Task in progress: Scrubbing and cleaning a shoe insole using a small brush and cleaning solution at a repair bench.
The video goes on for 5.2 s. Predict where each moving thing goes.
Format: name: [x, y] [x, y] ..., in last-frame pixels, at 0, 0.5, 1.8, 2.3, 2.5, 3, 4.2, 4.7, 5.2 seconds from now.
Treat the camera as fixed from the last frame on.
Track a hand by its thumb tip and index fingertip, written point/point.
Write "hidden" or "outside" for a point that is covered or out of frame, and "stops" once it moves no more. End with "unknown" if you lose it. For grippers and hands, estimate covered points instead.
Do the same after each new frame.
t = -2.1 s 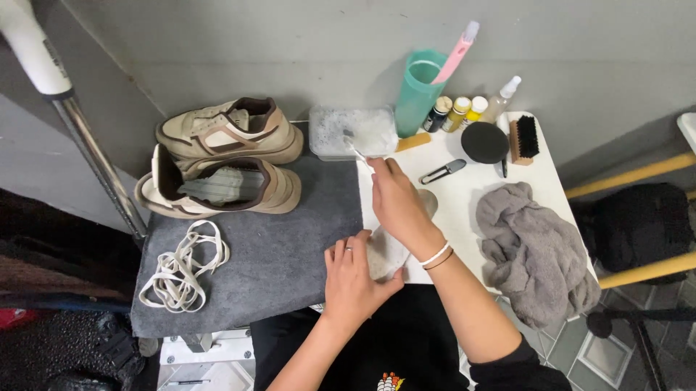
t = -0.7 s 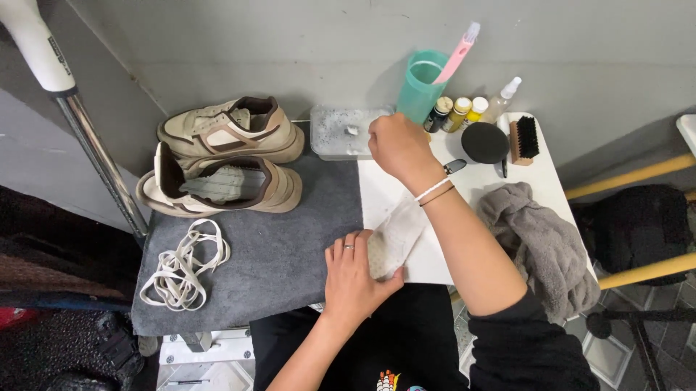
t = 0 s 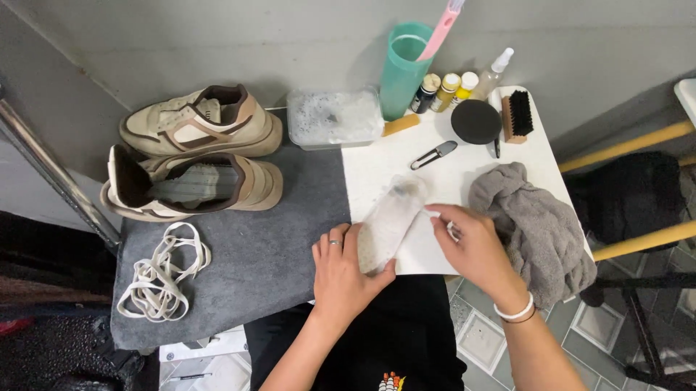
small white toothbrush: [424, 211] [425, 210] [421, 207] [414, 223] [414, 224] [429, 211] [431, 235] [440, 220] [423, 234]
right hand: [438, 220]/[424, 212] [430, 222]/[427, 228] [425, 219]/[419, 218] [418, 235]/[412, 242] [419, 235]/[415, 245] [433, 225]/[431, 233] [435, 249]/[431, 260] [445, 236]/[441, 234] [430, 247]/[424, 255]

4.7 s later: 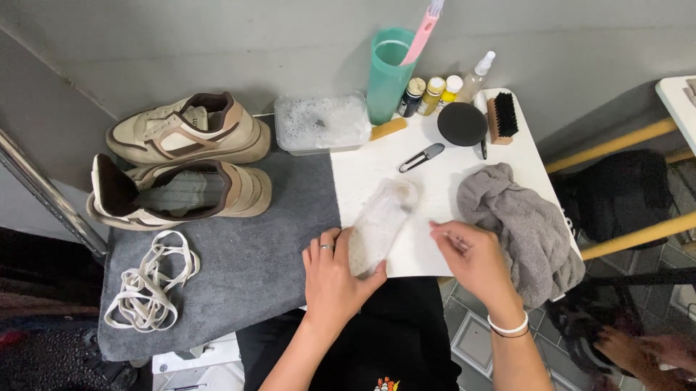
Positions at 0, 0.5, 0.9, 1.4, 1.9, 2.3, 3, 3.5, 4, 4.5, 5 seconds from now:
small white toothbrush: [430, 223] [413, 236] [415, 229] [407, 233] [419, 212] [409, 216] [406, 214] [392, 229] [405, 213] [398, 221] [410, 217]
right hand: [434, 238]/[431, 237] [420, 250]/[414, 257] [422, 244]/[413, 244] [413, 247]/[406, 250] [424, 226]/[420, 226] [414, 232]/[406, 227] [409, 226]/[404, 222] [396, 241]/[388, 245] [408, 224]/[405, 219] [402, 233]/[395, 232] [412, 231]/[405, 227]

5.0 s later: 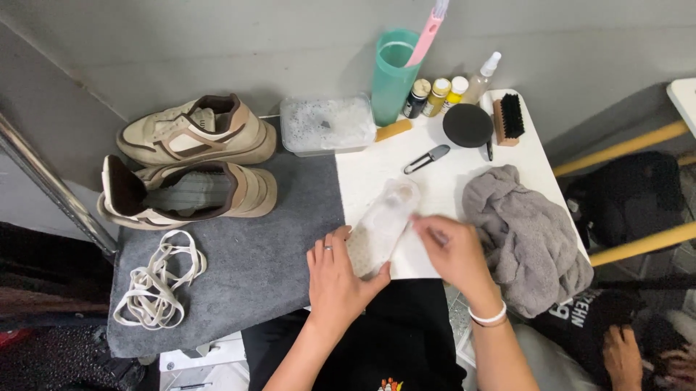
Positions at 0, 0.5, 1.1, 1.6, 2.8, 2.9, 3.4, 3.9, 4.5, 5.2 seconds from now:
right hand: [416, 231]/[409, 228] [418, 228]/[410, 223] [422, 233]/[412, 228] [416, 236]/[406, 234] [410, 230]/[402, 227] [418, 218]/[414, 213] [408, 232]/[397, 226] [418, 220]/[416, 221] [415, 224]/[410, 224] [423, 232]/[419, 231]

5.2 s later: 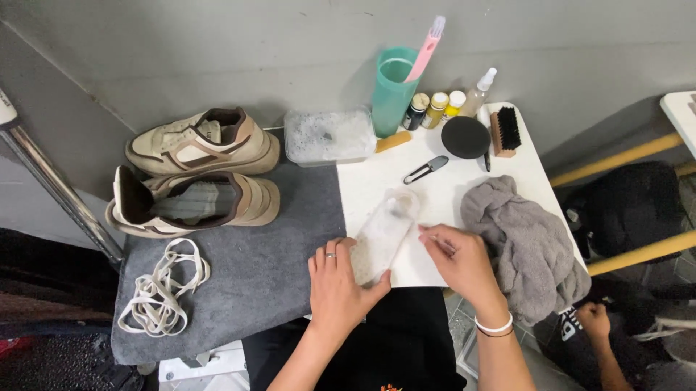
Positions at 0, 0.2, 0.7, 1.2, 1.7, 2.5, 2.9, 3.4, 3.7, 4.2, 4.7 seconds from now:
small white toothbrush: [419, 227] [426, 222] [419, 241] [426, 231] [418, 248] [423, 234] [423, 229] [410, 240] [424, 235] [418, 235] [426, 230]
left hand: [388, 274]/[353, 248] [388, 274]/[353, 248] [389, 273]/[353, 246] [387, 273]/[352, 247] [388, 273]/[353, 248] [389, 273]/[355, 247] [388, 273]/[354, 247] [388, 273]/[354, 248] [388, 273]/[353, 247] [385, 271]/[353, 258] [388, 272]/[343, 236]
right hand: [423, 241]/[419, 239] [431, 238]/[425, 236] [423, 253]/[415, 253] [432, 248]/[424, 246] [423, 261]/[416, 266] [428, 252]/[420, 244] [429, 245]/[421, 239] [421, 248]/[412, 244] [436, 242]/[423, 246] [422, 243]/[426, 255] [433, 238]/[437, 254]

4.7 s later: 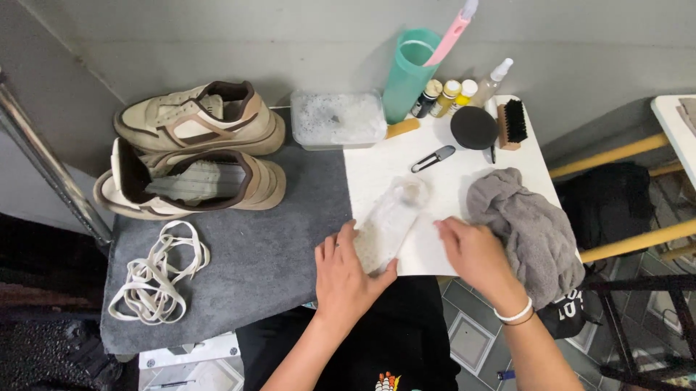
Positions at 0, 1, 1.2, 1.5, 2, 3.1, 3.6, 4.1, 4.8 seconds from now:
small white toothbrush: [434, 220] [430, 216] [428, 217] [426, 216] [425, 211] [425, 209] [427, 215] [414, 230] [431, 222]
right hand: [441, 228]/[443, 244] [435, 224]/[435, 236] [433, 226]/[441, 235] [431, 223]/[437, 238] [433, 218]/[441, 225] [431, 217]/[437, 221] [432, 221]/[439, 235] [418, 238]/[429, 252] [436, 231]/[445, 248]

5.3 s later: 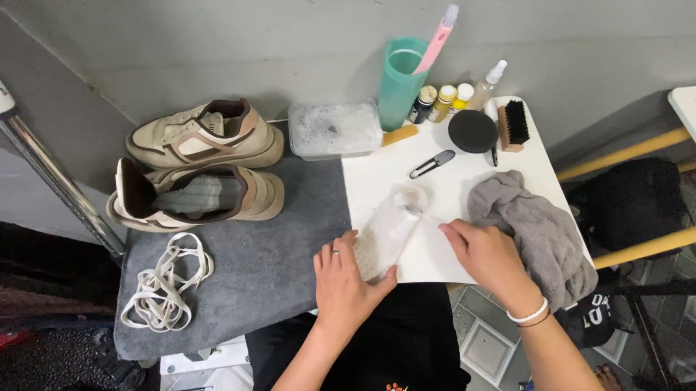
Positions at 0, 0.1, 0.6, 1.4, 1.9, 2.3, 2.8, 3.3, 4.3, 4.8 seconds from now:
small white toothbrush: [438, 223] [424, 247] [430, 244] [414, 240] [414, 230] [411, 231] [395, 245] [402, 245] [427, 219] [410, 239]
right hand: [446, 232]/[452, 239] [430, 255]/[442, 267] [436, 252]/[446, 269] [420, 247]/[439, 261] [419, 236]/[429, 256] [418, 238]/[412, 242] [400, 253]/[407, 255] [406, 252]/[412, 259] [430, 224]/[441, 242] [412, 244]/[431, 258]

